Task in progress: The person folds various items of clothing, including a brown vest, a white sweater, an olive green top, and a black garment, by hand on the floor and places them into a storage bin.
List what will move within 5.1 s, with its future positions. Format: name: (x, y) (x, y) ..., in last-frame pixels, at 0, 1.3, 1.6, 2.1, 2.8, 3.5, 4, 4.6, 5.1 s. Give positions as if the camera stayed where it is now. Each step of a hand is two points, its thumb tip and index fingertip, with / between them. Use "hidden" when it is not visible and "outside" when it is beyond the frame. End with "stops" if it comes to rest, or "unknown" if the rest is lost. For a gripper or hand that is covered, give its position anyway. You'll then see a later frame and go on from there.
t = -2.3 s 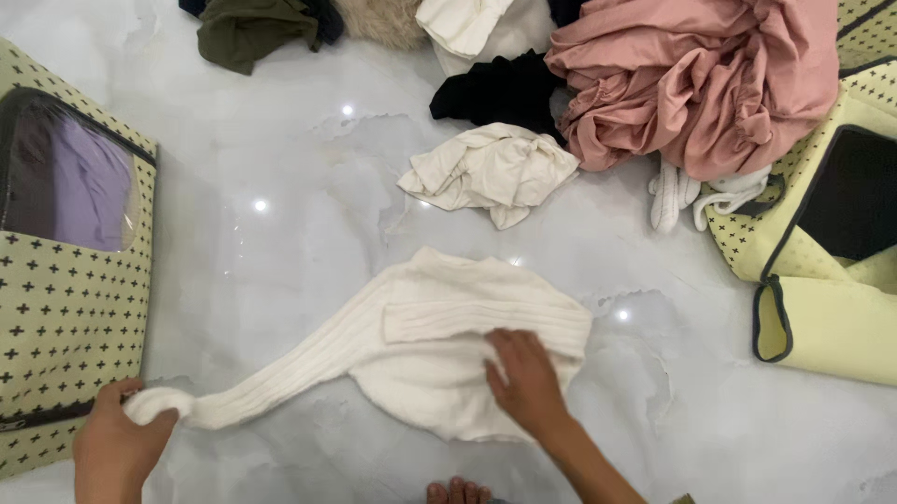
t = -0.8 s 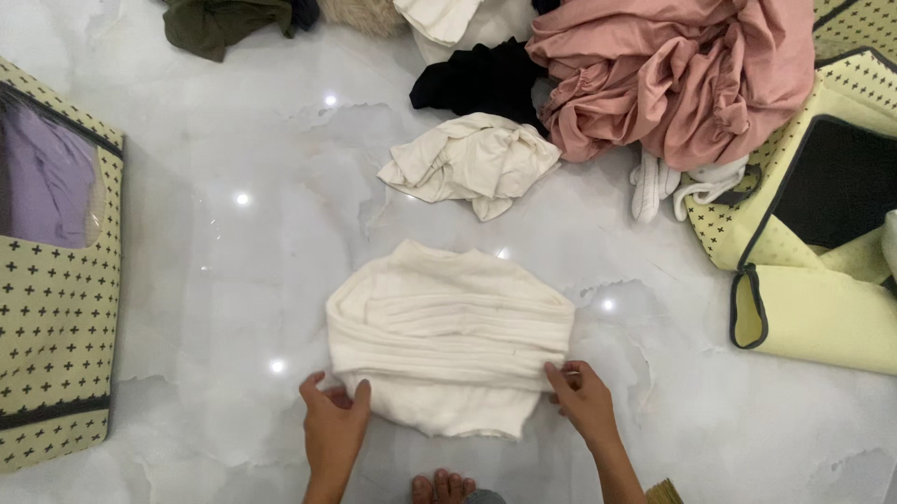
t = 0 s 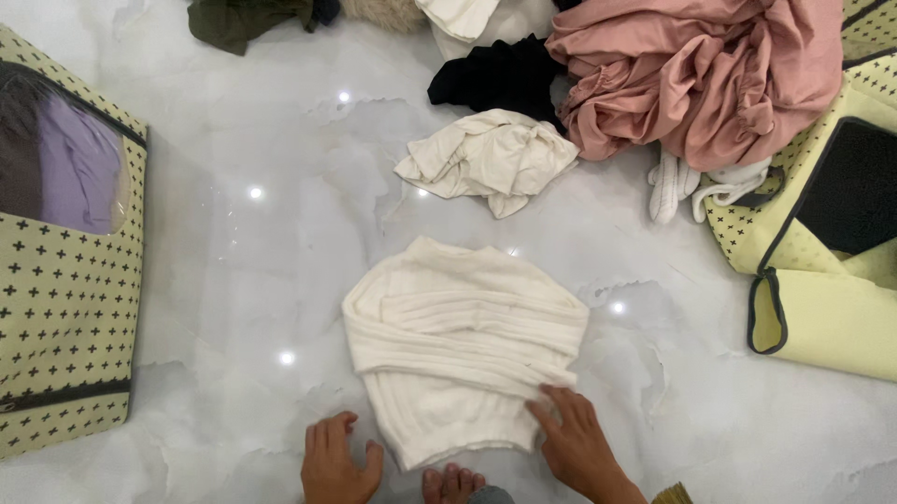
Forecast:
white knit sweater: (460, 347) (463, 309) (469, 313) (439, 338) (424, 380) outside outside outside outside
left hand: (379, 441)/(362, 423) (432, 315)/(428, 282) (401, 320)/(371, 312) (377, 353)/(401, 360) (404, 399)/(395, 362) outside outside outside outside
right hand: (558, 435)/(530, 407) (499, 316)/(509, 283) (552, 335)/(580, 337) (412, 402)/(417, 378) (450, 374)/(449, 356) (314, 351)/(293, 340) (263, 278)/(250, 247) (262, 268)/(250, 232) (267, 268)/(252, 234)

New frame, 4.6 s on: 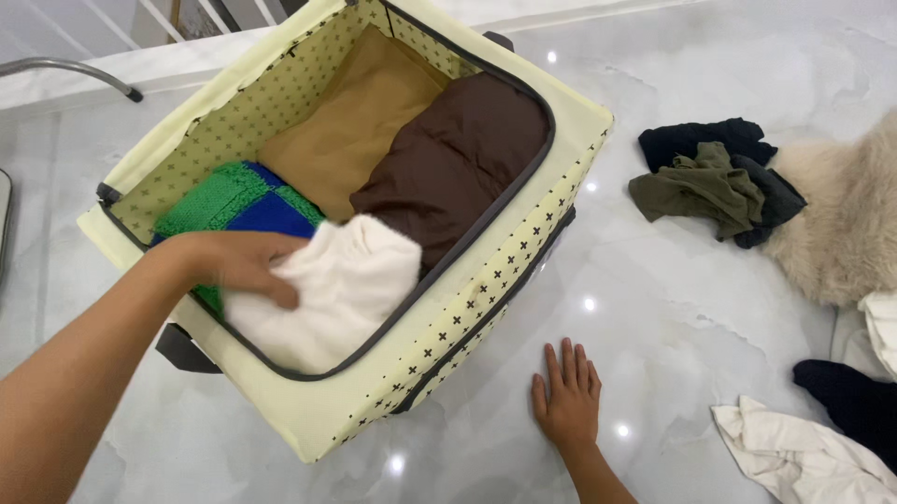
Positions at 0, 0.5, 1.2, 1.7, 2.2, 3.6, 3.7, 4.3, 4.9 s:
white knit sweater: (334, 294) (302, 285) (300, 298) (350, 340) (348, 339) (243, 240) (242, 236) (308, 195) hidden
left hand: (293, 310)/(315, 288) (270, 235)/(310, 208) (378, 321)/(343, 291) (357, 347)/(360, 320) (346, 351)/(363, 326) (252, 196)/(222, 176) (249, 194)/(205, 183) (345, 207)/(311, 128) (590, 301)/(598, 281)

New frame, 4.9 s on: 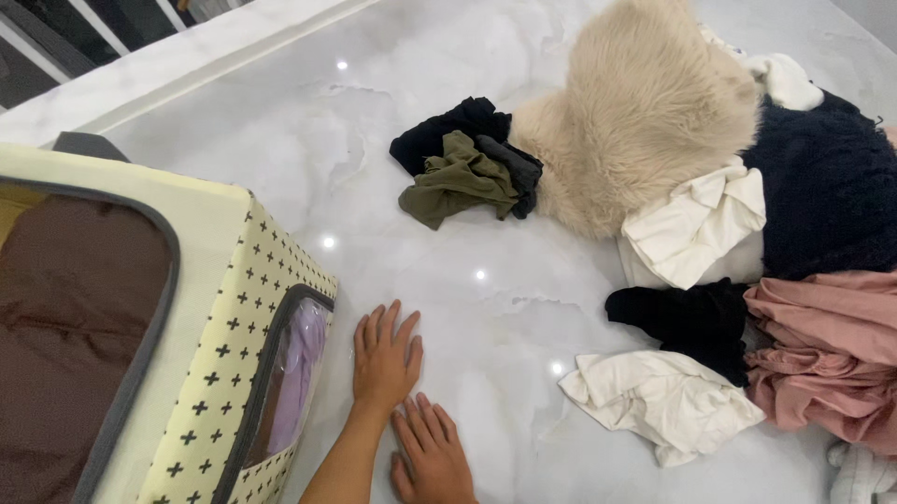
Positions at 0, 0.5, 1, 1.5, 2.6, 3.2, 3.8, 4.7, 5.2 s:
olive green long-sleeve top: (458, 182) (443, 179) (466, 419) (471, 442) outside (530, 493) outside outside outside
left hand: (417, 335)/(417, 310) (416, 335)/(417, 311) (416, 339)/(418, 315) (452, 415)/(431, 358) outside outside outside outside outside/(427, 491)
right hand: (400, 450)/(396, 412) (464, 201)/(455, 150) (452, 503)/(454, 453) (490, 479)/(487, 459) outside outside outside outside unknown

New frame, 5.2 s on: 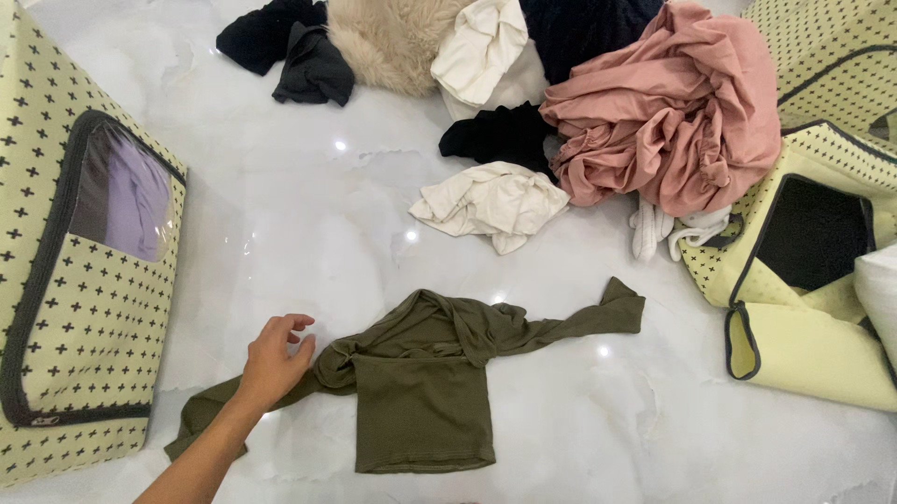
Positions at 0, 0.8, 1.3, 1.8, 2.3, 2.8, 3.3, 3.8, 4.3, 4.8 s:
olive green long-sleeve top: (421, 381) (426, 381) (437, 335) (445, 370) (446, 366) (450, 341) (446, 349) (446, 339) (472, 361) (475, 359)
left hand: (314, 341)/(312, 324) (345, 360)/(341, 349) (348, 326)/(344, 297) (362, 424)/(380, 407) (382, 331)/(376, 323) (385, 294)/(382, 288) (399, 325)/(386, 291) (387, 426)/(399, 381) (218, 423)/(184, 419) (184, 441)/(148, 460)

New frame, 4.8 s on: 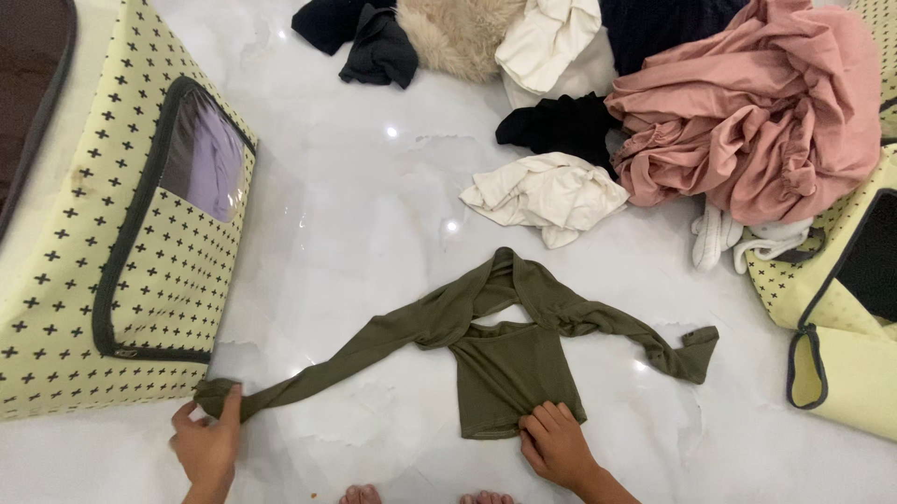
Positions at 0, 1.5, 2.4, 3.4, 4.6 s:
olive green long-sleeve top: (512, 353) (510, 349) (511, 339) (510, 348) (516, 331)
left hand: (235, 392)/(203, 405) (207, 452)/(191, 467) (482, 307)/(464, 292) (485, 381)/(482, 334) (498, 350)/(479, 319)
right hand: (523, 429)/(523, 431) (522, 410)/(528, 418) (611, 338)/(617, 337) (812, 366)/(848, 373) (434, 363)/(434, 363)

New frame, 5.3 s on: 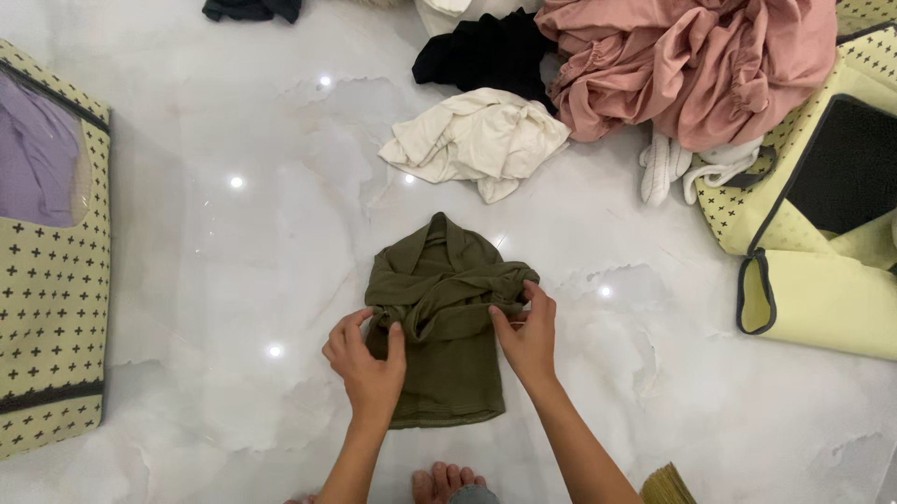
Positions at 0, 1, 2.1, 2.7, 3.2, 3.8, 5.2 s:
olive green long-sleeve top: (442, 322) (431, 378) (424, 361) (416, 369) (87, 391) outside outside
left hand: (397, 330)/(372, 311) (368, 407)/(390, 391) (390, 371)/(341, 362) (357, 362)/(366, 348) outside unknown
right hand: (492, 310)/(524, 281) (482, 415)/(489, 402) (467, 374)/(500, 349) (466, 357)/(461, 332) (219, 316)/(207, 256) unknown

